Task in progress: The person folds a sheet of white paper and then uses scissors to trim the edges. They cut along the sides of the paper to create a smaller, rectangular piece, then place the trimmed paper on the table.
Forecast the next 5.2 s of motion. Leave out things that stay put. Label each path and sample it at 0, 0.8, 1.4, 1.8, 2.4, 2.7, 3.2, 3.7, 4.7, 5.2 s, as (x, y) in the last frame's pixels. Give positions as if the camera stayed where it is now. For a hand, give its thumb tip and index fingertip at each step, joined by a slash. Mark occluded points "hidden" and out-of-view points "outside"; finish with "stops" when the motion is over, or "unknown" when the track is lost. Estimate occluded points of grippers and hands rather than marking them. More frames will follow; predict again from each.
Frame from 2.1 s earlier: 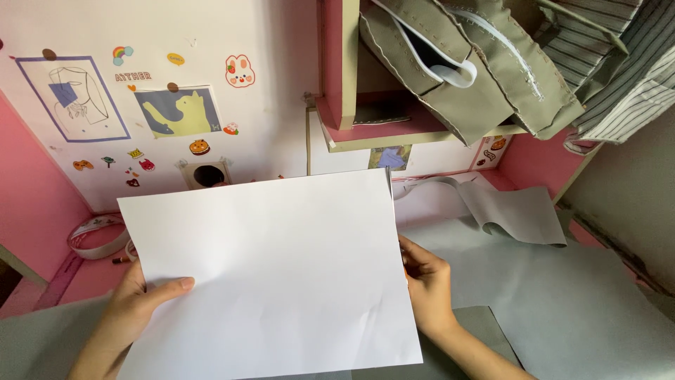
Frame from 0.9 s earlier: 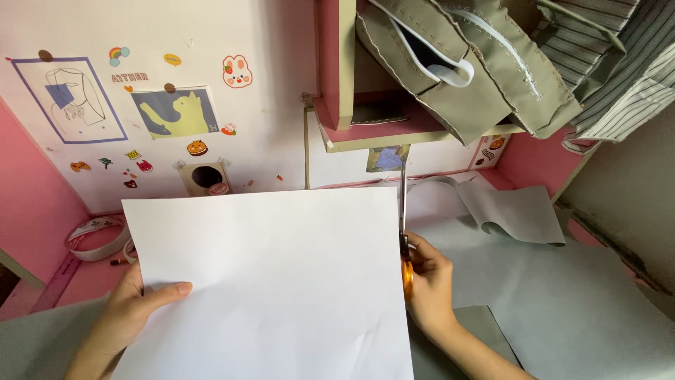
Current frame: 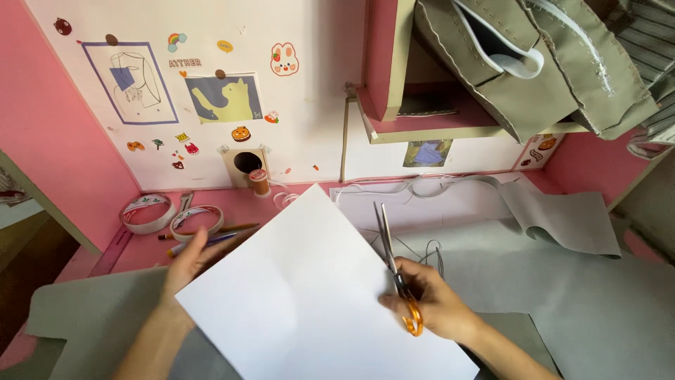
white paper sheet: (316, 301) (334, 272) (306, 247) (237, 202) (206, 177) (205, 177) (209, 177) stops
orange-handled scissors: (397, 274) (429, 254) (412, 260) (414, 257) (395, 286) (396, 283) (395, 284) (395, 282) (395, 278) (398, 285)
left hand: (205, 227)/(257, 231) (287, 288)/(289, 268) (284, 294)/(285, 263) (229, 248)/(221, 229) (210, 236)/(194, 214) (211, 236)/(195, 214) (213, 236)/(202, 219) (211, 235)/(193, 212) (210, 234)/(194, 212) (214, 235)/(200, 217)
right hand: (379, 299)/(395, 295) (398, 275)/(404, 263) (392, 287)/(393, 262) (395, 275)/(395, 258) (386, 310)/(369, 283) (388, 306)/(373, 283) (385, 307)/(372, 281) (380, 304)/(373, 280) (380, 302)/(378, 283) (388, 308)/(375, 288)

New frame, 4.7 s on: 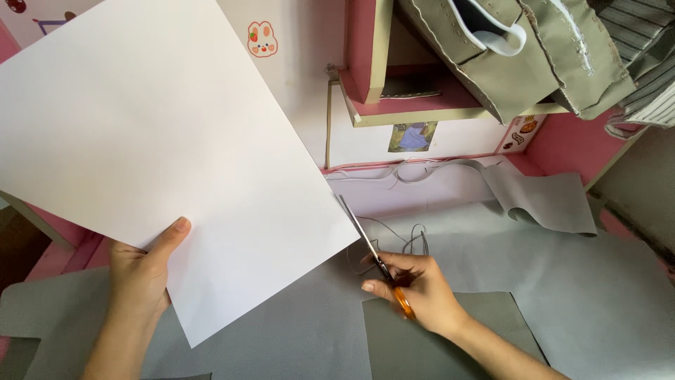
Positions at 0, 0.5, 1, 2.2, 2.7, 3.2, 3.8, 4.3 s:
white paper sheet: (179, 164) (184, 164) (193, 166) (191, 168) (208, 177) stops
left hand: (186, 223)/(168, 201) (190, 225)/(174, 206) (196, 227)/(178, 205) (197, 226)/(177, 206) (209, 231)/(196, 214) (211, 231)/(199, 211) (210, 232)/(195, 210) (213, 231)/(202, 212)

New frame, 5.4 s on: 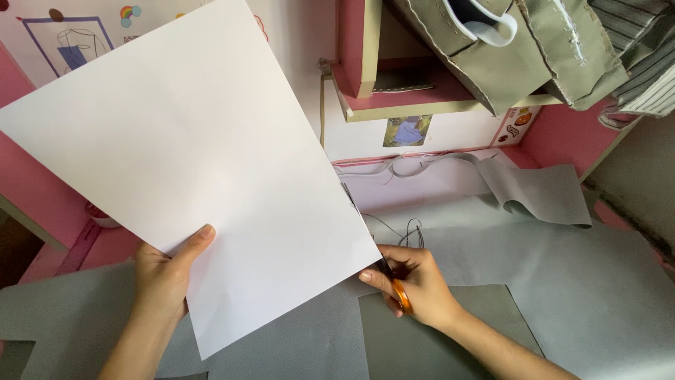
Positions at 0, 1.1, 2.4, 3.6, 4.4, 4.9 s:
white paper sheet: (206, 176) (204, 176) (223, 184) (246, 196) stops
left hand: (210, 231)/(195, 209) (207, 229)/(196, 211) (222, 233)/(210, 217) (234, 239)/(222, 217) stops
right hand: (360, 277)/(352, 261) (365, 286)/(366, 287) (375, 278)/(359, 262) (368, 277)/(360, 260) (368, 281)/(363, 254) (376, 278)/(360, 251)

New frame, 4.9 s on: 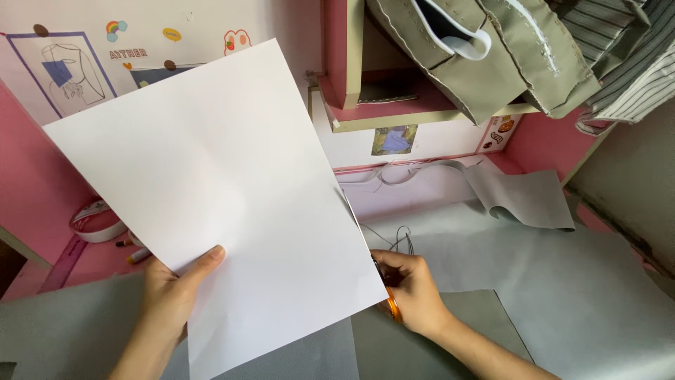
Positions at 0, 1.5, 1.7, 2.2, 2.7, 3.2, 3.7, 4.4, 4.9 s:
white paper sheet: (230, 207) (237, 210) (248, 218) (250, 217) (251, 217) (255, 220) (268, 226) (267, 226) (263, 223)
orange-handled scissors: (377, 264) (375, 262) (376, 252) (375, 248) (374, 246) (378, 254) (382, 258) (381, 257) (381, 251)
left hand: (220, 252)/(207, 230) (221, 255)/(209, 232) (230, 257)/(220, 232) (231, 258)/(220, 236) (231, 259)/(220, 233) (233, 258)/(223, 235) (241, 264)/(236, 242) stops
right hand: (365, 288)/(348, 261) (372, 292)/(348, 270) (367, 285)/(351, 261) (371, 285)/(353, 257) (369, 284)/(352, 257) (364, 283)/(352, 259) (362, 280)/(354, 259) (366, 279)/(356, 251) (368, 261)/(358, 264)

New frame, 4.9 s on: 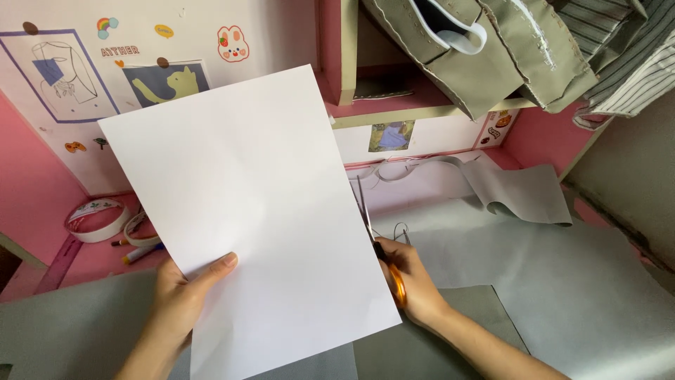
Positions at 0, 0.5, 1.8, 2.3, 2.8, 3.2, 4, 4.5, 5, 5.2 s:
white paper sheet: (258, 222) (249, 221) (225, 210) (260, 231) (262, 226) (262, 226) (262, 225) (268, 230) (280, 240) (281, 240)
orange-handled scissors: (378, 248) (376, 254) (373, 252) (378, 252) (379, 252) (378, 249) (376, 247) (379, 246) (379, 235) (378, 234)
left hand: (232, 259)/(226, 239) (226, 257)/(217, 235) (208, 249)/(192, 224) (233, 261)/(230, 243) (237, 264)/(233, 245) (238, 264)/(235, 246) (237, 262)/(233, 242) (239, 264)/(239, 248) (247, 270)/(245, 253) (247, 269)/(245, 252)
right hand: (364, 258)/(354, 262) (359, 284)/(348, 263) (358, 278)/(371, 285) (359, 270)/(351, 263) (368, 278)/(354, 251) (371, 278)/(355, 252) (367, 274)/(352, 248) (362, 274)/(352, 250) (364, 268)/(356, 244) (365, 265)/(357, 245)

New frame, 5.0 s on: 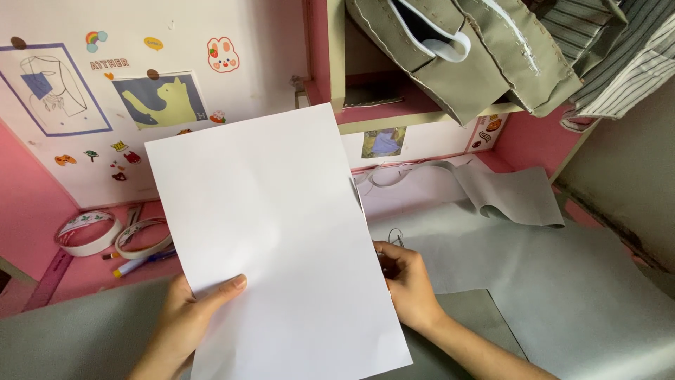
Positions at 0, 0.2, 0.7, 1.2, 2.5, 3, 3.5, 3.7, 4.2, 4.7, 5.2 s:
white paper sheet: (274, 249) (275, 249) (253, 269) (250, 306) stops
orange-handled scissors: (372, 243) (372, 242) (369, 233) (362, 240) (464, 264) (491, 252) (493, 258) stops
bunch of thin gray trimmings: (395, 236) (395, 236) (395, 236) (395, 236) (391, 243) (395, 267) (392, 257) (377, 214) (305, 173) (287, 165) (279, 175)
left hand: (241, 281)/(239, 264) (240, 281)/(239, 263) (210, 283)/(197, 249) (159, 243)/(140, 222) (417, 279)/(419, 275) (431, 327)/(411, 266) (406, 283)/(377, 294) (379, 216)/(357, 242) (286, 170)/(299, 177) (280, 162)/(264, 174) (255, 182)/(264, 169)
right hand: (358, 276)/(350, 252) (360, 273)/(351, 253) (366, 254)/(375, 221) (363, 255)/(369, 221) (505, 289)/(485, 255) (474, 282)/(478, 247) (441, 293)/(442, 270) stops

